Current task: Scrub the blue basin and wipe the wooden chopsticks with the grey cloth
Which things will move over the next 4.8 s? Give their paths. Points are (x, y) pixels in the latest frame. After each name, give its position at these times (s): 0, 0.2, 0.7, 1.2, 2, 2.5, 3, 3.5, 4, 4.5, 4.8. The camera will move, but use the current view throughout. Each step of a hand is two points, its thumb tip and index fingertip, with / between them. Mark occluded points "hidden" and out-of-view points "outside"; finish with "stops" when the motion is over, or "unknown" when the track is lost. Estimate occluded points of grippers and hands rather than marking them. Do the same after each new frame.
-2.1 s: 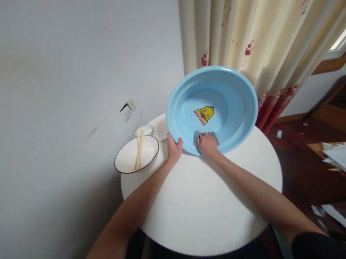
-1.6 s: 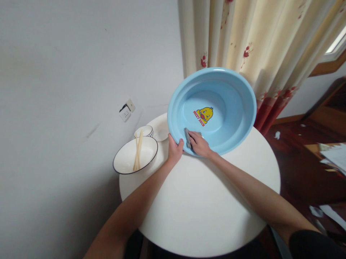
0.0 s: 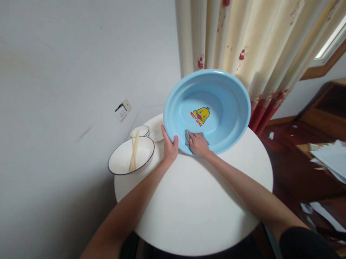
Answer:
grey cloth: (194, 137) (194, 138) (184, 139) (194, 143) (198, 143) (183, 135) (188, 137) (191, 137) stops
left hand: (177, 136)/(165, 126) (176, 135)/(166, 128) (176, 137)/(167, 129) (176, 136)/(167, 128) (175, 136)/(166, 129) (175, 136)/(167, 129) (176, 137)/(166, 129) (176, 136)/(166, 127) (179, 137)/(176, 128) stops
right hand: (189, 138)/(188, 133) (190, 138)/(189, 134) (184, 144)/(181, 132) (190, 146)/(189, 140) (192, 146)/(192, 141) (181, 134)/(181, 133) (186, 138)/(185, 133) (189, 138)/(187, 134) stops

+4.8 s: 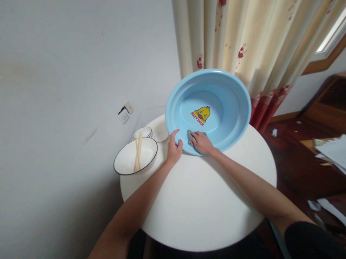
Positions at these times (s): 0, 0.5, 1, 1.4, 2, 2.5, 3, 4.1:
grey cloth: (192, 137) (193, 138) (193, 138) (193, 138) (196, 139) (193, 138) (196, 139) (203, 138)
right hand: (191, 137)/(190, 133) (191, 137)/(191, 133) (191, 138)/(191, 133) (193, 137)/(192, 134) (198, 134)/(198, 136) (190, 137)/(189, 134) (195, 137)/(193, 136) (197, 139)/(198, 138)

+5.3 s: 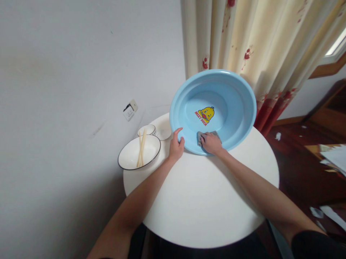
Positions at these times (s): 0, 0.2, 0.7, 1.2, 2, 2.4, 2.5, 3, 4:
grey cloth: (205, 137) (205, 137) (196, 140) (195, 138) (208, 139) (199, 141) (199, 141) (199, 141) (208, 139)
right hand: (201, 138)/(201, 138) (200, 138)/(201, 138) (195, 139)/(193, 139) (194, 137)/(191, 133) (202, 139)/(201, 138) (197, 140)/(193, 136) (196, 140)/(192, 135) (197, 139)/(193, 135) (203, 139)/(203, 138)

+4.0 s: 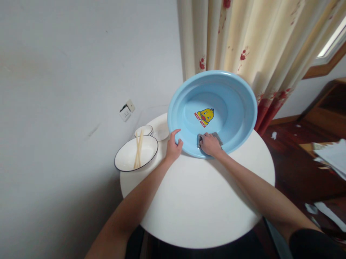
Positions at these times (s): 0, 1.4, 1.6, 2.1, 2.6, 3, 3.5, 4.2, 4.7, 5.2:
grey cloth: (207, 140) (197, 142) (197, 142) (197, 142) (198, 142) (209, 139) (209, 140) (197, 142) (205, 140) (211, 139)
right hand: (201, 140)/(201, 139) (195, 141)/(191, 136) (195, 141)/(191, 136) (195, 141)/(191, 136) (195, 142)/(192, 137) (201, 141)/(201, 140) (201, 141)/(201, 140) (193, 142)/(190, 137) (199, 141)/(199, 139) (203, 140)/(204, 140)

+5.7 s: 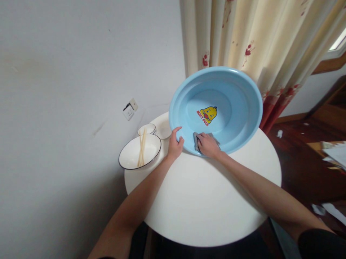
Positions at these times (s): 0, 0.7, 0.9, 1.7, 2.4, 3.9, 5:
grey cloth: (203, 141) (203, 141) (205, 139) (214, 138) (202, 141) (207, 139) (207, 139)
right hand: (198, 141)/(196, 137) (198, 141)/(195, 136) (200, 140)/(198, 137) (205, 139)/(205, 139) (198, 141)/(194, 136) (201, 139)/(199, 137) (201, 139)/(199, 138)

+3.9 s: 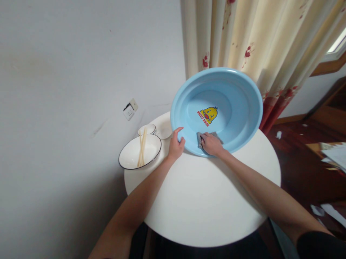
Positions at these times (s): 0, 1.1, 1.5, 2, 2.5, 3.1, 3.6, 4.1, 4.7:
grey cloth: (207, 139) (207, 139) (211, 138) (211, 138) (199, 141) (212, 138) (213, 138) (201, 141) (202, 140)
right hand: (202, 140)/(200, 137) (202, 140)/(200, 138) (204, 140)/(203, 140) (204, 140)/(203, 139) (195, 140)/(192, 135) (204, 141)/(204, 139) (205, 141)/(206, 139) (199, 142)/(194, 137) (200, 142)/(195, 136)

